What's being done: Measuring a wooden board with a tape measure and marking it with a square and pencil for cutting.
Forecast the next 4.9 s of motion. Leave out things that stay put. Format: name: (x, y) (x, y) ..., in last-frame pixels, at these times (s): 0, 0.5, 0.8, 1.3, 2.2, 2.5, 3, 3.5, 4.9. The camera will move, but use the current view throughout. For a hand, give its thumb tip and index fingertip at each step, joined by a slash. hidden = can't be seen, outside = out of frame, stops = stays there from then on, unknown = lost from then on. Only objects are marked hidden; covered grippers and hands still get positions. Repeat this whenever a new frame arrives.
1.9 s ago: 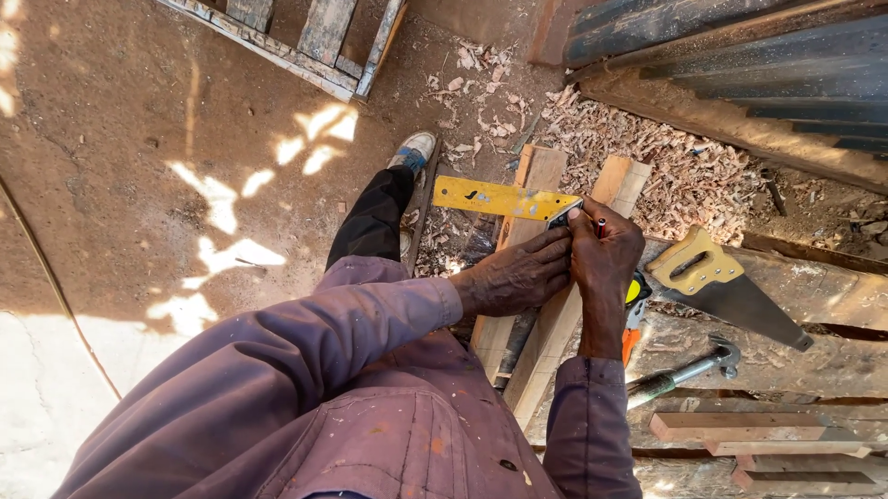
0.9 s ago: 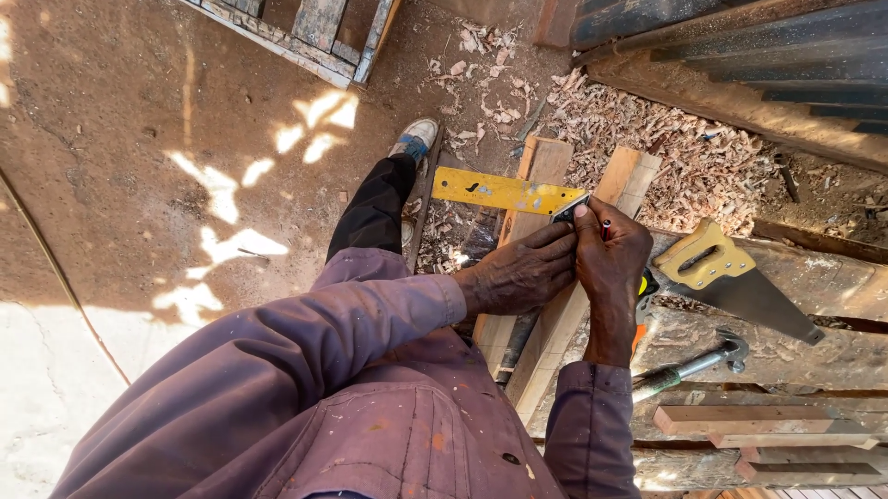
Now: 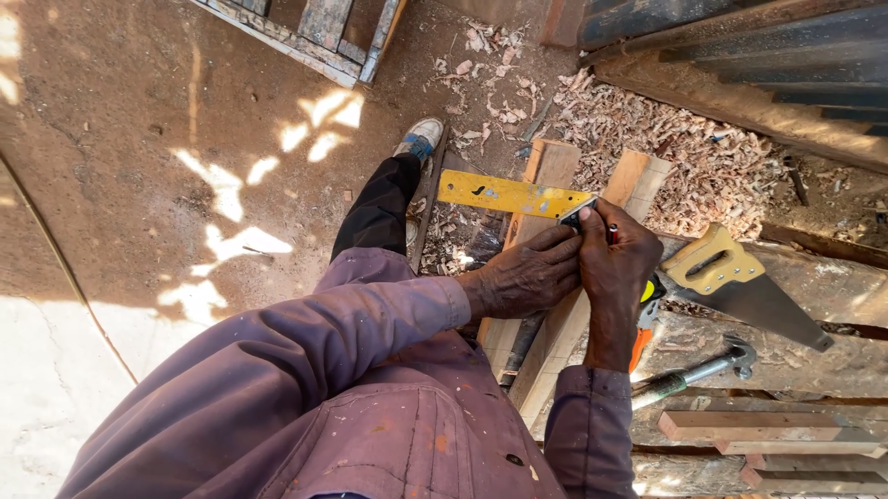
yellow try square: (524, 198) (525, 198) (523, 197) (524, 197) (523, 197) (523, 195) (524, 196) (522, 196) (532, 165)
red pencil: (612, 233) (611, 231) (618, 237) (663, 211) (612, 212) (578, 183) (598, 182) (591, 176) (627, 189)
left hand: (562, 269)/(571, 257) (559, 263)/(575, 253) (566, 273)/(573, 266) (574, 271)/(573, 266) (571, 274)/(576, 269) (573, 263)/(580, 258) (573, 270)/(579, 264) (578, 264)/(581, 252) (574, 249)/(580, 244)
right hand: (589, 207)/(593, 198) (594, 203)/(595, 194) (601, 203)/(604, 194) (643, 199)/(622, 178) (657, 191)/(616, 174) (600, 176)/(579, 178) (615, 169)/(596, 176) (609, 164)/(592, 171) (601, 167)/(595, 171)

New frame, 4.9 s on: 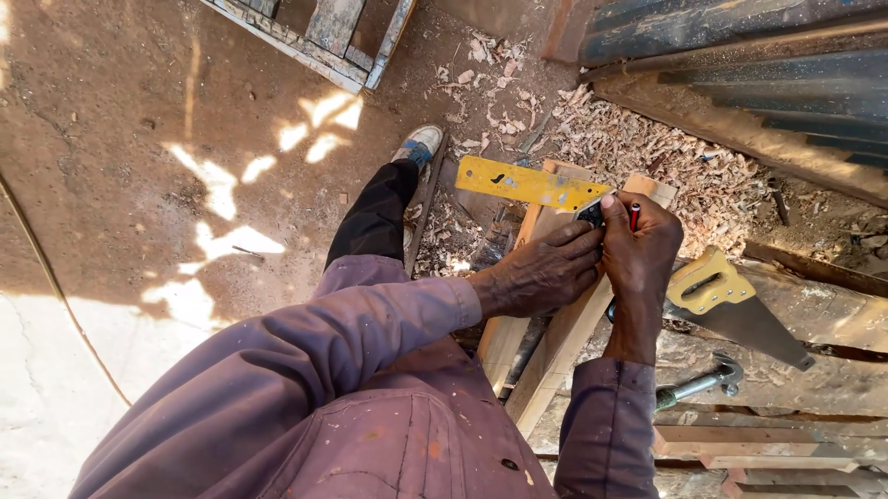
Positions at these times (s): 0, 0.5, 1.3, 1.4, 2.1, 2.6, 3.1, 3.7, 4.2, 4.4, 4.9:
yellow try square: (541, 189) (538, 190) (538, 190) (539, 189) (541, 188) (541, 188) (539, 187) (540, 185) (538, 191) (542, 191) (672, 338)
red pencil: (634, 218) (635, 218) (638, 219) (639, 219) (642, 218) (674, 225) (600, 174) (610, 169) (665, 211) (631, 206) (705, 420)
left hand: (579, 272)/(585, 268) (587, 265)/(588, 262) (580, 260)/(589, 261) (579, 261)/(588, 262) (583, 260)/(589, 261) (595, 270)/(586, 268) (584, 253)/(593, 256) (589, 266)/(593, 261) (568, 293)/(580, 269) (571, 297)/(583, 276) (531, 399)/(540, 393)
right hand: (609, 195)/(603, 198) (608, 195)/(601, 201) (610, 195)/(605, 201) (610, 194)/(605, 200) (613, 193)/(610, 195) (711, 201)/(668, 180) (616, 163)/(600, 170) (631, 163)/(614, 172) (694, 176)/(658, 191) (615, 199)/(615, 188) (687, 404)/(683, 398)

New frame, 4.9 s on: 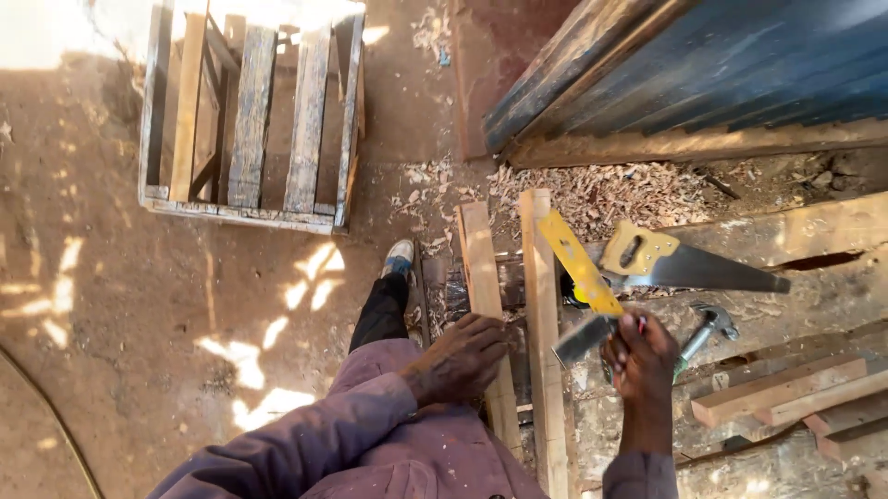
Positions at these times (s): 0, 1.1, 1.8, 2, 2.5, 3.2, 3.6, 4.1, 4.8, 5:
yellow try square: (586, 277) outside outside outside outside outside outside outside stops
red pencil: (641, 324) hidden hidden hidden hidden outside outside outside stops
long wooden board: (549, 388) (549, 388) (532, 401) (532, 400) (538, 392) (520, 422) (482, 412) (497, 462) (492, 465) (496, 471)
left hand: (502, 359)/(507, 352) (540, 420)/(529, 417) (545, 378)/(574, 362) (556, 385)/(573, 366) (562, 379)/(581, 358) (532, 435)/(560, 404) (490, 415)/(529, 395) outside outside outside
right hand: (622, 319)/(619, 317) outside outside outside outside outside outside outside outside outside

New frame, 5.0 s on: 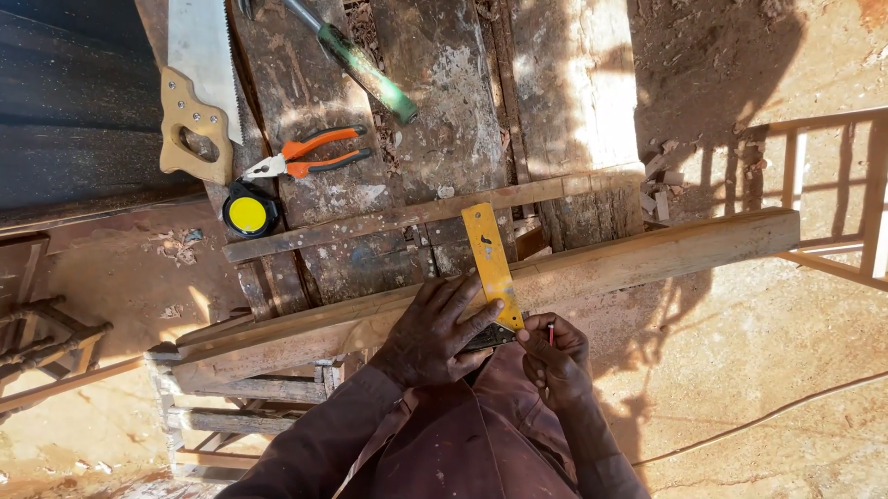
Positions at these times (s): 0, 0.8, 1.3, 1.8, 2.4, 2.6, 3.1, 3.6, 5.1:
yellow try square: (494, 273) (498, 280) (497, 284) (497, 287) (497, 287) (497, 287) (508, 284) (519, 278) (521, 277)
red pencil: (551, 334) (567, 332) (571, 365) (547, 334) (556, 339) (554, 356) (625, 334) (621, 318) (583, 318)
long wooden board: (493, 292) (493, 301) (488, 309) (483, 314) (483, 315) (482, 315) (476, 307) (489, 302) (495, 305)
left hand: (494, 350)/(499, 300) (488, 349)/(505, 305) (488, 356)/(500, 313) (490, 357)/(502, 315) (488, 357)/(503, 314) (489, 357)/(502, 315) (508, 352)/(516, 308) (519, 348)/(529, 304) (521, 344)/(530, 305)
right hand: (522, 335)/(526, 331) (551, 322)/(542, 324) (594, 323)/(554, 319) (532, 323)/(528, 306) (540, 328)/(536, 310) (538, 342)/(529, 326) (616, 337)/(610, 318) (610, 316)/(604, 300) (575, 320)/(565, 299)

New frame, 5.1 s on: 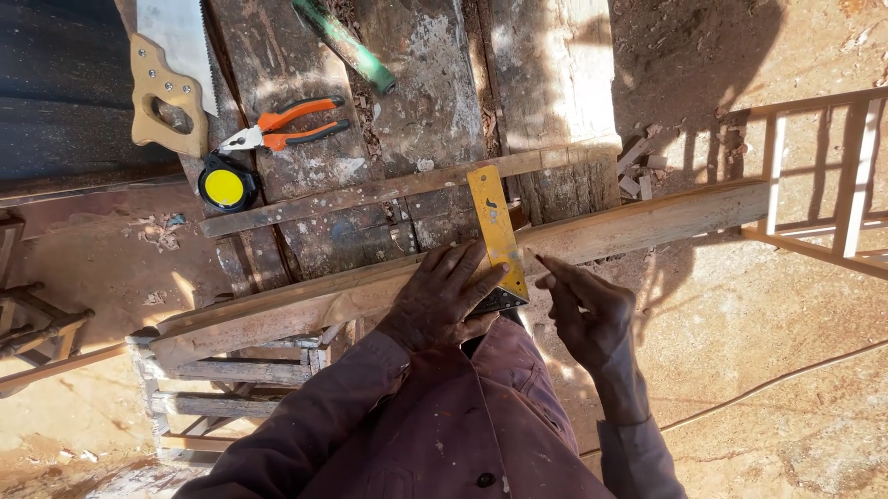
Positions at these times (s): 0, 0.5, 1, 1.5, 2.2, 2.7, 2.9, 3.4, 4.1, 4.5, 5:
yellow try square: (498, 241) (502, 241) (645, 200) (711, 185) (722, 173) (721, 170) (721, 169) (722, 165) (721, 162) (736, 160) (744, 157)
red pencil: (558, 279) (582, 328) (698, 292) (727, 331) (868, 213) (825, 208) (802, 195) (784, 202) (792, 229) (854, 205) (857, 191)
long wooden board: (472, 268) (462, 272) (467, 266) (464, 267) (544, 217) (559, 212) (559, 214) (552, 216) (556, 210) (555, 209) (562, 199)
left hand: (498, 308)/(507, 267) (503, 312)/(511, 267) (641, 278)/(659, 220) (682, 270)/(726, 202) (719, 243)/(747, 187) (724, 244)/(745, 187) (725, 244)/(745, 189) (725, 243)/(743, 186) (723, 243)/(745, 181) (737, 242)/(761, 176) (751, 233)/(768, 171)
right hand: (550, 281)/(541, 260) (575, 323)/(563, 308) (691, 297)/(690, 277) (725, 338)/(725, 318) (868, 218)/(859, 201) (826, 213)/(813, 195) (806, 203)/(795, 185) (774, 211)/(776, 188) (778, 233)/(776, 207) (862, 210)/(851, 197) (869, 198)/(854, 183)

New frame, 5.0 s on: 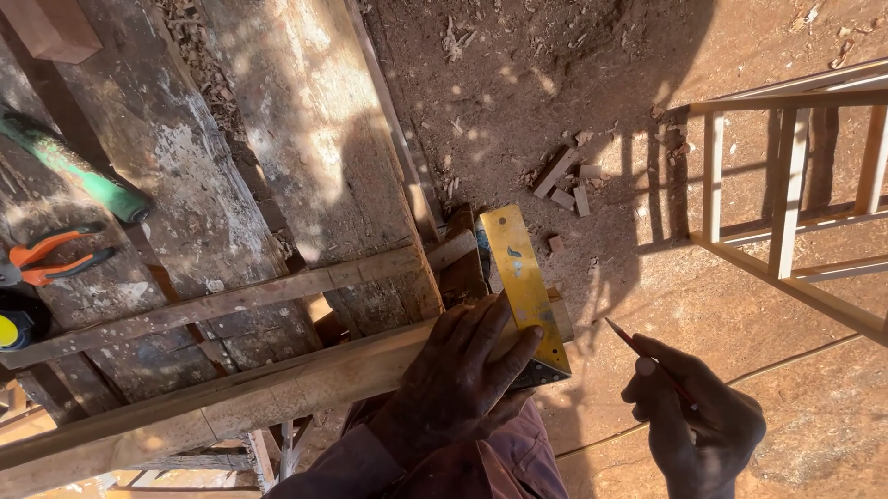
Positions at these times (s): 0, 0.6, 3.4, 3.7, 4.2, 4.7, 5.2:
yellow try square: (526, 297) (529, 295) (572, 475) (540, 488) outside (550, 431) (615, 429)
red pencil: (641, 353) (616, 359) hidden hidden hidden hidden hidden
long wooden board: (264, 399) (269, 403) hidden hidden hidden hidden (178, 487)
right hand: (652, 365)/(639, 342) (617, 364)/(609, 339) outside outside outside (572, 478)/(562, 466) (619, 467)/(615, 465)

